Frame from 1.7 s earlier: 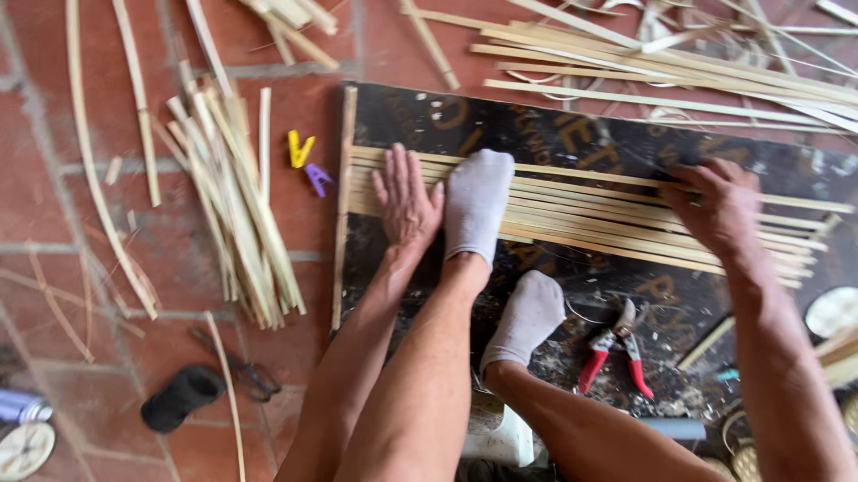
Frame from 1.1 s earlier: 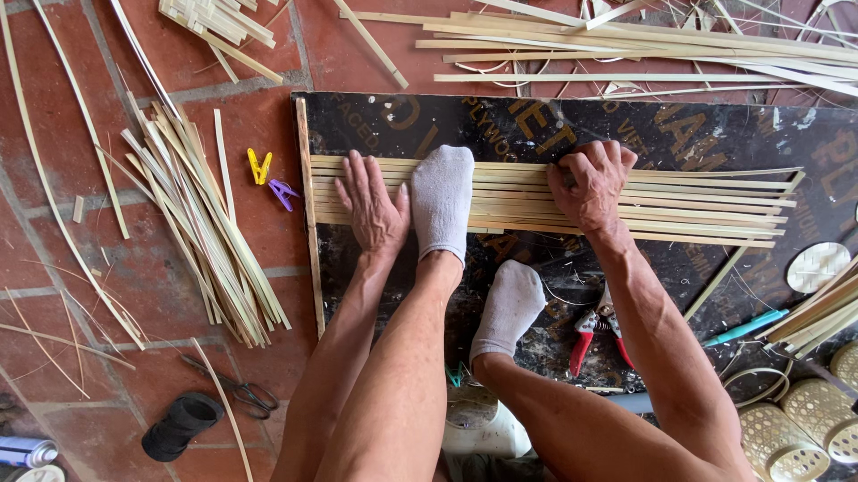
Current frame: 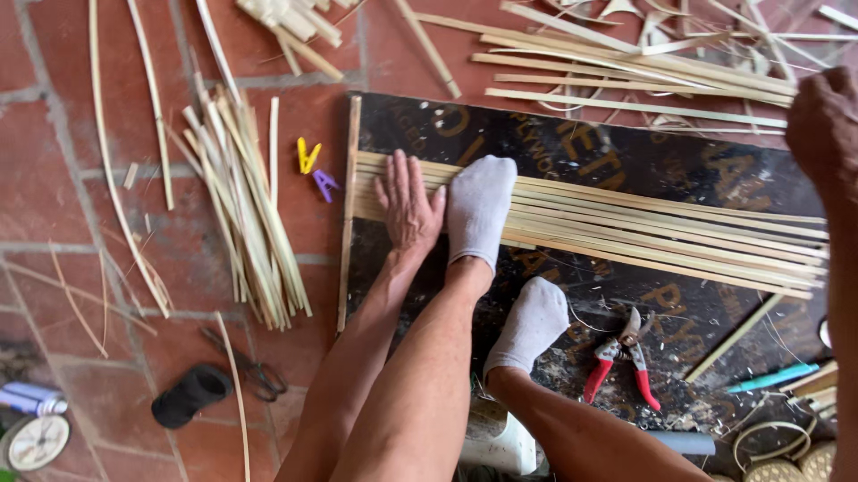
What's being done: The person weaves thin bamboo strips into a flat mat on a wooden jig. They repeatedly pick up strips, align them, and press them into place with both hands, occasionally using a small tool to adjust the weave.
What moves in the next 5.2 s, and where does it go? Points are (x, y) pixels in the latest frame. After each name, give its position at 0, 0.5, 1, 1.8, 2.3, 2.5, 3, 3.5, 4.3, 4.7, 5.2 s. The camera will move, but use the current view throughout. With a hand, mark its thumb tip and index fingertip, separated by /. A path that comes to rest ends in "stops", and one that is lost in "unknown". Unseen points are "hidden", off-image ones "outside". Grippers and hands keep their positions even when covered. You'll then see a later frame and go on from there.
long flat bamboo strip: (637, 62) (618, 54) (616, 129) (597, 171) (609, 178) (608, 183) (605, 190) (598, 183) stops
long flat bamboo strip: hidden hidden hidden hidden hidden hidden hidden hidden (640, 165) (657, 168) (656, 175)
right hand: (787, 82)/(784, 76) (794, 78)/(794, 69) (741, 168)/(749, 171) (700, 180)/(719, 185) (686, 186)/(701, 182) (642, 180)/(655, 179) (625, 178)/(641, 182) (741, 111)/(768, 71) (664, 174)/(669, 169) (670, 175)/(670, 174) (662, 179)/(662, 177)

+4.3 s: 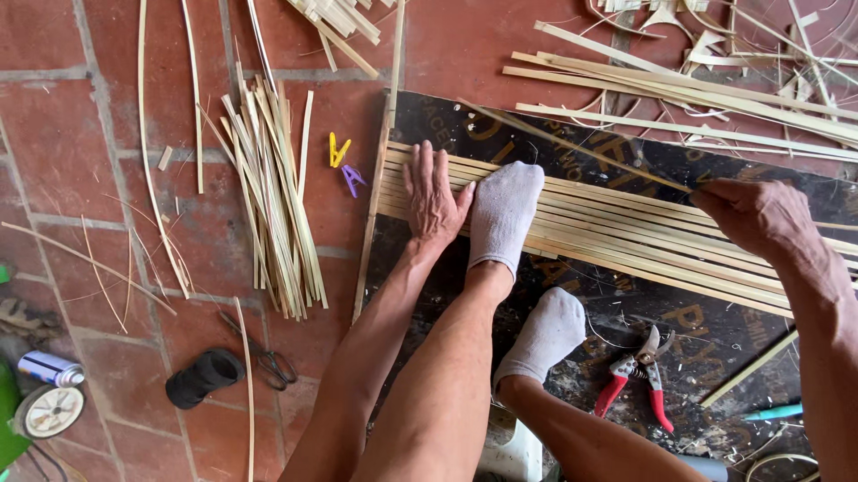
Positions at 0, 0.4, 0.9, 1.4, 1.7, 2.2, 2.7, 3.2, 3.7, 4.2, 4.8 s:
long flat bamboo strip: (670, 183) (687, 187) (685, 194) (645, 192) (644, 189) (651, 211) (629, 211) stops
long pale bamboo strip: (727, 135) (727, 135) (727, 135) (727, 135) (727, 135) (727, 135) (727, 135) (727, 135) (727, 135) (746, 155) (717, 148)
left hand: (472, 184)/(440, 149) (473, 184)/(442, 149) (474, 185)/(442, 150) (474, 184)/(441, 147) (472, 188)/(441, 150) (464, 195)/(442, 158) (456, 197)/(438, 162) (453, 197)/(433, 161) (451, 196)/(432, 160) (456, 196)/(436, 160) (466, 189)/(436, 151)
right hand: (696, 194)/(701, 189) (702, 196)/(701, 194) (694, 199)/(693, 196) (630, 187)/(632, 186) (613, 181)/(624, 180) (630, 193)/(649, 197) (763, 206)/(784, 235) (683, 229)/(683, 230) (800, 92)/(820, 123) (762, 127)/(785, 155) (732, 136)/(726, 131)

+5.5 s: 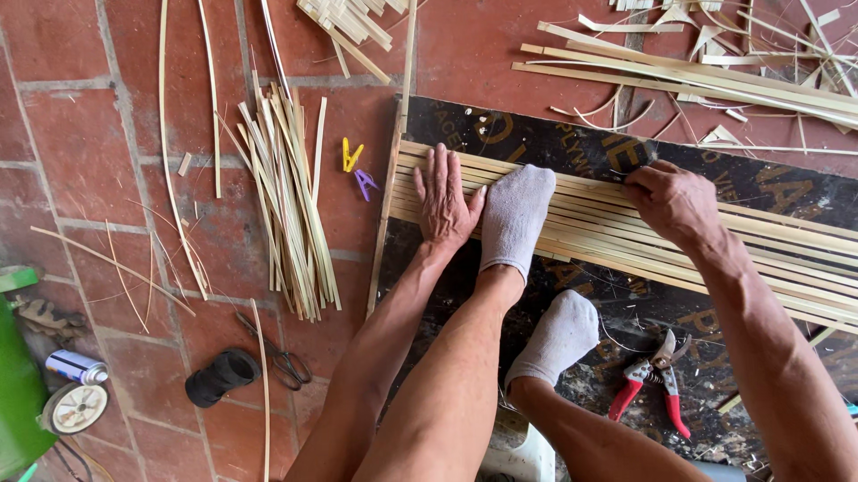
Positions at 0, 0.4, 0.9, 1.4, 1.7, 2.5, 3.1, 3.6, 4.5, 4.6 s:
long pale bamboo strip: (630, 191) (645, 198) (652, 201) (652, 201) (652, 201) (652, 201) (652, 201) (652, 201) hidden hidden
bunch of long bamboo strips: (731, 83) (731, 83) (731, 83) (751, 80) (738, 89) (745, 89) (728, 100) stops
long flat bamboo strip: hidden hidden hidden hidden hidden hidden (774, 77) (663, 161) (640, 184) (639, 183)
right hand: (627, 187)/(630, 183) (619, 194)/(624, 186) (666, 161)/(672, 163) (835, 99)/(855, 112) (851, 94)/(855, 88) outside (846, 53)/outside (712, 181)/(708, 176) (668, 188)/(671, 180) (662, 187)/(665, 180)

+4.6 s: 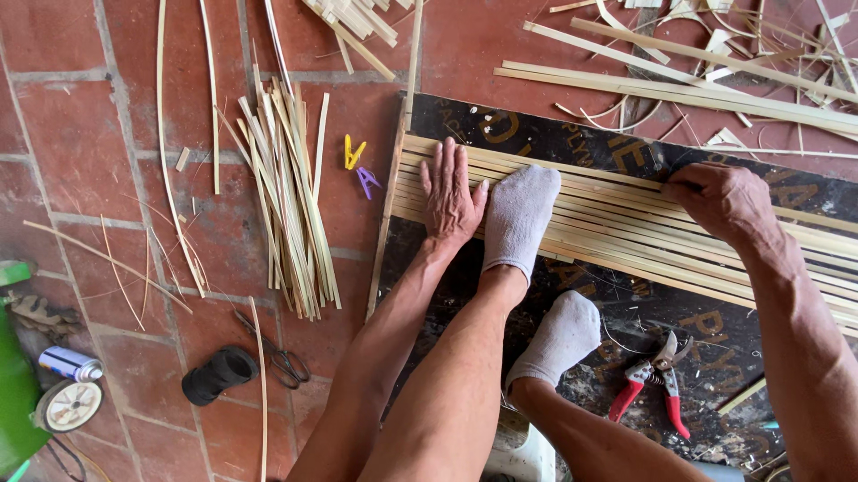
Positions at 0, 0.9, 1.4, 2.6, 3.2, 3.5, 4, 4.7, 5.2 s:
long flat bamboo strip: (641, 183) (650, 196) (651, 192) (659, 192) (659, 192) (659, 192) hidden hidden hidden
long flat bamboo strip: hidden hidden hidden (758, 117) (764, 60) (681, 135) (653, 170) (656, 190) (660, 190)
right hand: (665, 188)/(668, 180) (611, 208)/(623, 178) (566, 235)/(605, 187) (807, 113)/(812, 133) (813, 85)/(817, 91) (723, 136)/(722, 132) (685, 175)/(695, 181) (647, 188)/(653, 184) (804, 125)/(802, 120)

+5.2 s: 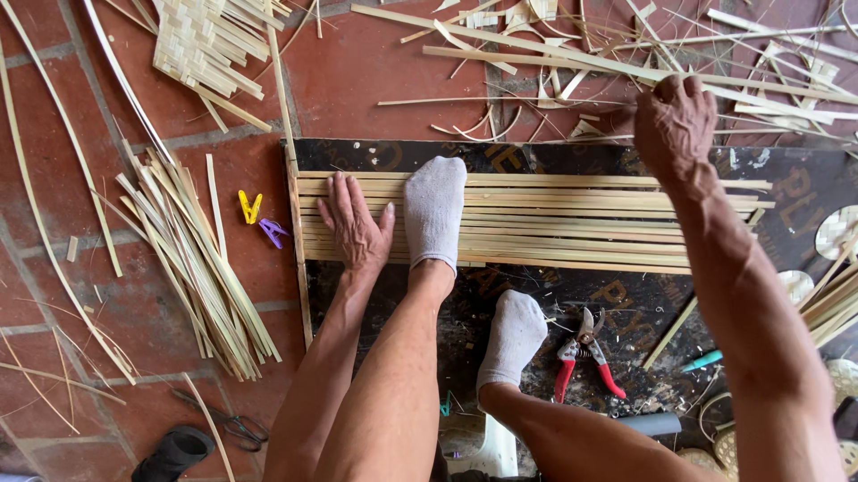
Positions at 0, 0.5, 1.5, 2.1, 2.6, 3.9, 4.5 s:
long whitish bamboo strip: hidden (543, 154) (504, 210) (193, 468) outside (248, 466) (248, 466)
long flat bamboo strip: (590, 60) (590, 60) (590, 60) (599, 56) (565, 130) (537, 163) (536, 166)
left hand: (391, 207)/(348, 177) (391, 190)/(352, 164) (421, 230)/(404, 203) (251, 425)/(236, 423) (288, 400)/(265, 393) (398, 189)/(356, 157) (395, 192)/(354, 160)
right hand: (639, 97)/(637, 93) (563, 153)/(566, 148) (529, 200)/(514, 197) (621, 54)/(622, 63) (600, 135)/(599, 127) (524, 160)/(528, 155) (654, 73)/(645, 59)

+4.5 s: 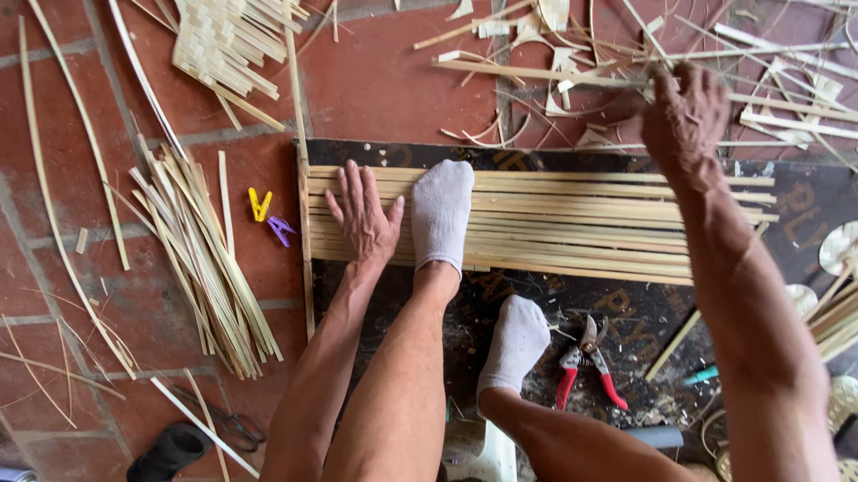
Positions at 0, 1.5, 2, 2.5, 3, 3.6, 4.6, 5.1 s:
long flat bamboo strip: (657, 87) (543, 165) (545, 175) stops
narrow bamboo stick: (294, 74) (294, 74) (294, 74) (294, 74) (294, 74) (294, 74) (292, 77) (328, 80)
left hand: (403, 196)/(364, 163) (400, 189)/(363, 157) (396, 199)/(360, 168) (392, 200)/(355, 169) (391, 199)/(352, 167) (391, 200)/(353, 168) (319, 153)/(287, 138) (372, 180)/(382, 185)
right hand: (661, 87)/(652, 74) (516, 161)/(513, 157) (512, 179)/(511, 166) (487, 217)/(510, 176) (492, 214)/(510, 180) (498, 226)/(511, 194) (511, 227)/(514, 198) (506, 211)/(508, 188)

